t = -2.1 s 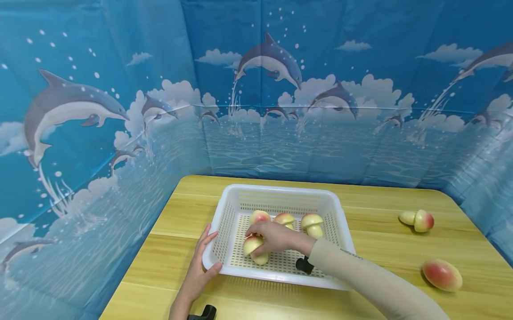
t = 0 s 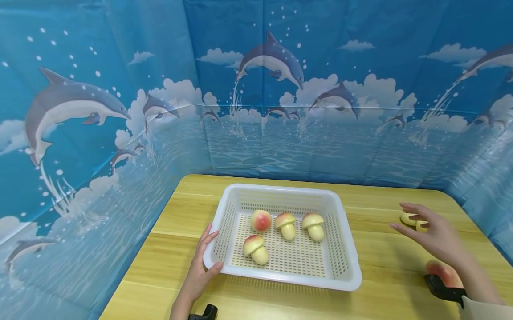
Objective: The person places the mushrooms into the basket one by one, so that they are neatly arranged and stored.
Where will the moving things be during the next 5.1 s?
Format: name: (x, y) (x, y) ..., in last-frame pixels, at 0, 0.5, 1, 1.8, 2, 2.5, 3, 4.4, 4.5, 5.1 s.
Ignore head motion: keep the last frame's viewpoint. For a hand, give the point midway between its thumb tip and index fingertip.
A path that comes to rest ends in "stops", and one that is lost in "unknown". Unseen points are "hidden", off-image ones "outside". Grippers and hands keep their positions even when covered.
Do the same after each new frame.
yellow toy mushroom with red cap: (442, 275) (442, 275) (442, 275) (442, 274) (443, 275) (443, 274) (439, 271) (414, 252) (412, 251) (399, 240)
right hand: (404, 215) (444, 240) (449, 255) (449, 266) (450, 267) (451, 269) (448, 267) (420, 248) (419, 247) (404, 237)

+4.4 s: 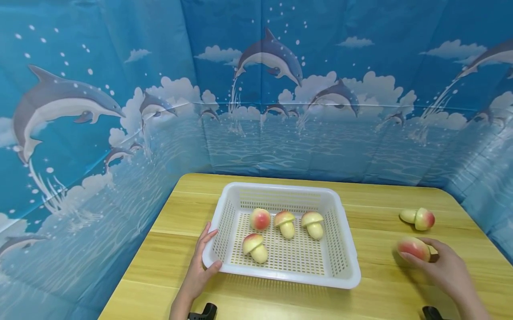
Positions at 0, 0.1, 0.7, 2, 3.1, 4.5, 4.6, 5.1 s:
yellow toy mushroom with red cap: (414, 250) (413, 249) (399, 238) (358, 203) (307, 209) (284, 231) (283, 232) (281, 240)
right hand: (420, 246) (418, 245) (404, 235) (362, 205) (311, 212) (289, 236) (287, 236) (286, 243)

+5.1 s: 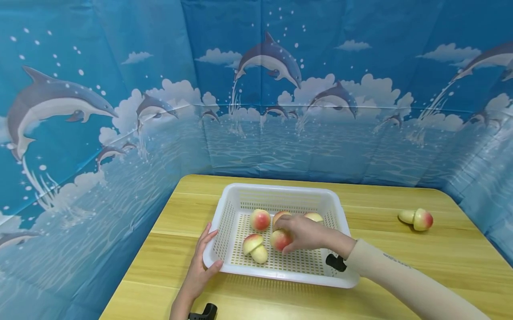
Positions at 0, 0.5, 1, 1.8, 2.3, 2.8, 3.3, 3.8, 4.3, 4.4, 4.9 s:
right hand: (286, 243) (285, 249) (284, 252) (283, 250) (282, 249) (284, 247) (290, 232) (307, 209) (334, 201) (340, 200) (370, 198)

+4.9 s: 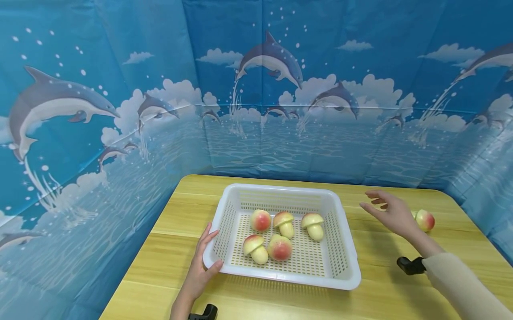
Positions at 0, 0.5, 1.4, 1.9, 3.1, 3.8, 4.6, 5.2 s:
yellow toy mushroom with red cap: (422, 220) (422, 220) (422, 220) (415, 218) (414, 219) (411, 220) (410, 225) (410, 225)
right hand: (371, 199) (396, 201) (420, 207) (422, 211) (422, 218) (419, 220) stops

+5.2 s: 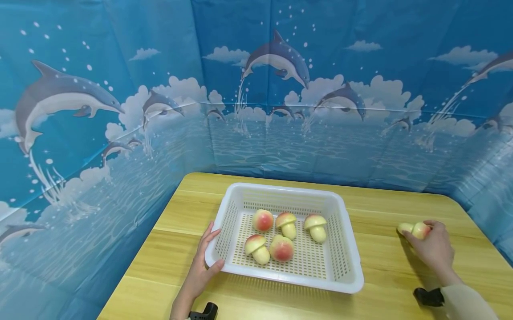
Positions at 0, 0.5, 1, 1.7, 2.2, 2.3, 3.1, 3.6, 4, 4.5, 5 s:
yellow toy mushroom with red cap: (415, 230) (417, 227) (417, 222) (408, 215) (399, 209) (397, 208) (382, 203) (373, 203) (356, 208) (341, 214) (330, 221)
right hand: (424, 227) (426, 225) (424, 221) (414, 213) (406, 206) (404, 205) (388, 202) (377, 203) (361, 207) (344, 214) (333, 222)

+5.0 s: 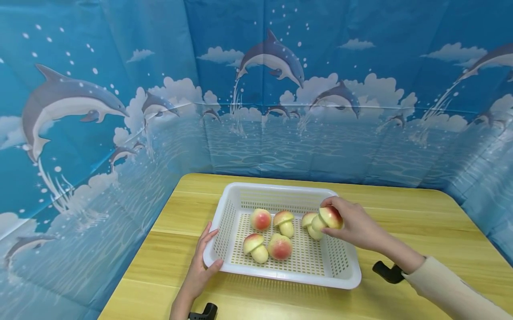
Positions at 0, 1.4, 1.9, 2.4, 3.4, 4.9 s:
yellow toy mushroom with red cap: (327, 219) (314, 239) (312, 244) (310, 246) stops
right hand: (329, 220) (317, 238) (315, 244) (313, 245) (313, 248) (317, 250)

